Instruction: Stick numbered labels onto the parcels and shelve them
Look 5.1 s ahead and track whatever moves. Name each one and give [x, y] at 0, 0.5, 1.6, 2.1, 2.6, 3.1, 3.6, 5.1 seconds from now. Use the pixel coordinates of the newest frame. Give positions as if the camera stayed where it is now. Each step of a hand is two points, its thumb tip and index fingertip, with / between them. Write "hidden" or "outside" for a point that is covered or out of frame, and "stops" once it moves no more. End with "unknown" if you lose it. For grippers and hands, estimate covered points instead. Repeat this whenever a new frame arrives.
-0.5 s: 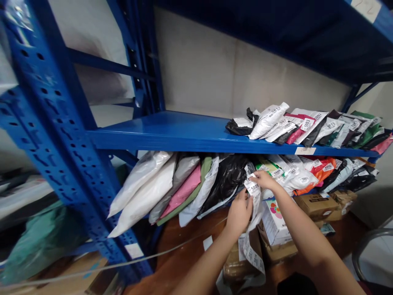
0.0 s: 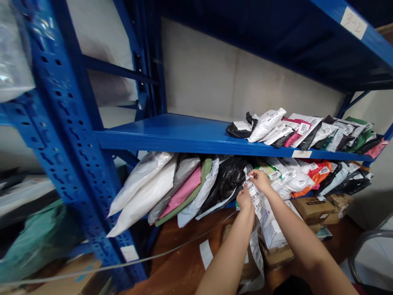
strip of numbered labels: [258, 209] [262, 225] [247, 222] [253, 221] [258, 221] [242, 206] [237, 211] [232, 197]
dark gray plastic parcel: [222, 202] [222, 202] [219, 205] [220, 205] [218, 207] [209, 211] hidden hidden
white number label 5009: [250, 184] [247, 175] [246, 178] [245, 172] hidden hidden hidden hidden
right hand: [249, 179]/[247, 177] [251, 178]/[248, 177] [249, 180]/[242, 181] [245, 180]/[243, 180] [246, 174]/[242, 175] [238, 178]/[229, 175] [236, 180]/[235, 179] [235, 179]/[234, 181]

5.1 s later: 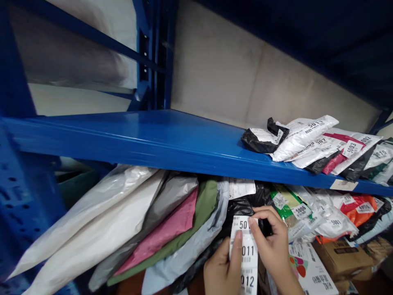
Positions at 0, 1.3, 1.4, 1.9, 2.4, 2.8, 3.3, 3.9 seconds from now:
strip of numbered labels: [246, 256] [250, 276] [254, 276] [218, 291] [228, 276] [224, 259] [229, 272] [246, 287]
dark gray plastic parcel: hidden hidden hidden [254, 232] [256, 227] [253, 213] [255, 208] [254, 221]
glossy black plastic parcel: [236, 209] [237, 217] [243, 213] [236, 203] [237, 202] [233, 201] [230, 208] [230, 208]
left hand: [239, 234]/[243, 256] [247, 254]/[252, 258] [250, 268]/[257, 267] [213, 280]/[220, 256] [228, 256]/[225, 230] [232, 248]/[222, 220] [236, 261]/[232, 245] [244, 267]/[246, 256]
right hand: [253, 219]/[251, 223] [267, 229]/[256, 225] [278, 244]/[264, 234] [246, 246]/[250, 216] [266, 253]/[280, 229] [236, 243]/[245, 209] [239, 229]/[246, 203] [275, 235]/[275, 224]

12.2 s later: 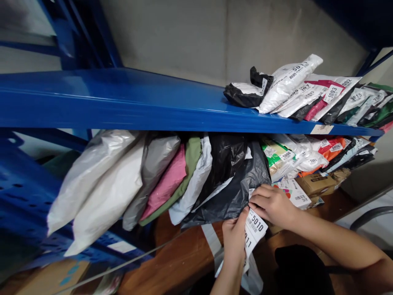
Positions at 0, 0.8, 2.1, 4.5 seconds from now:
strip of numbered labels: [253, 234] [254, 231] [253, 229] [257, 221]
white number label 5009: [252, 193] [254, 194] [259, 193] [277, 191]
left hand: [251, 207]/[249, 222] [253, 206]/[251, 216] [254, 206]/[251, 216] [243, 198]/[240, 215]
right hand: [249, 203]/[251, 208] [253, 202]/[251, 206] [255, 201]/[256, 198] [288, 189]/[287, 191]

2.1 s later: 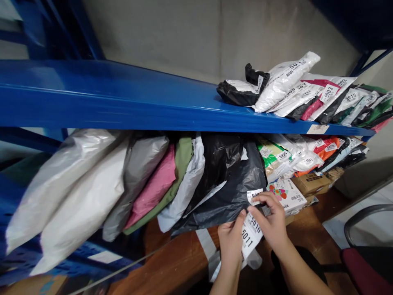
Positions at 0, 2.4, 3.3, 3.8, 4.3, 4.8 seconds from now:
strip of numbered labels: [249, 236] [254, 227] [256, 250] [268, 291] [242, 272] [275, 275]
dark gray plastic parcel: [228, 197] [233, 192] [234, 199] [241, 196] [223, 192] [218, 176]
white number label 5009: [255, 196] [274, 193] [296, 214] [274, 188] [271, 253] [242, 196]
left hand: [250, 209]/[247, 220] [239, 202]/[235, 220] [249, 230]/[246, 239] [263, 271]/[261, 279] [237, 214]/[242, 200] [237, 201]/[233, 181]
right hand: [251, 205]/[252, 202] [285, 190]/[284, 193] [299, 205]/[272, 210] [281, 183]/[257, 192] [281, 265]/[239, 235] [245, 205]/[242, 205]

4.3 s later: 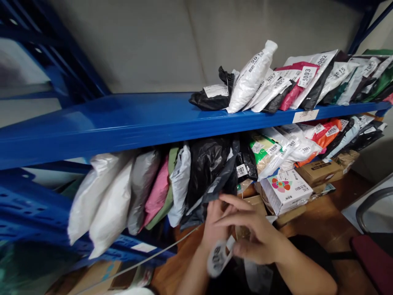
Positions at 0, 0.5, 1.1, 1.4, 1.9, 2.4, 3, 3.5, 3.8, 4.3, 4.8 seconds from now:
strip of numbered labels: [217, 259] [238, 259] stops
dark gray plastic parcel: [216, 190] [211, 176] [216, 185] [218, 190] [229, 187] [233, 190] [237, 189] [240, 188] stops
glossy black plastic parcel: [206, 164] [206, 164] [206, 164] [206, 164] [206, 164] [189, 155] [199, 149] [201, 153] [200, 155] stops
white number label 5009: [231, 243] [224, 193] [238, 188] [242, 182] [226, 157] [224, 160] [231, 157] [234, 155] stops
left hand: [230, 208]/[234, 196] [231, 197]/[226, 179] [237, 197]/[237, 191] [245, 208]/[248, 197] [222, 183]/[225, 176] [219, 166]/[215, 159] [223, 155]/[229, 150] [225, 153]/[228, 152] stops
right hand: [229, 254]/[209, 229] [227, 202]/[222, 201] [237, 198]/[237, 187] [244, 181]/[247, 174] [238, 182]/[228, 181] [231, 158]/[235, 163] [230, 152]/[234, 160] [233, 148]/[234, 158] [230, 149]/[230, 154] stops

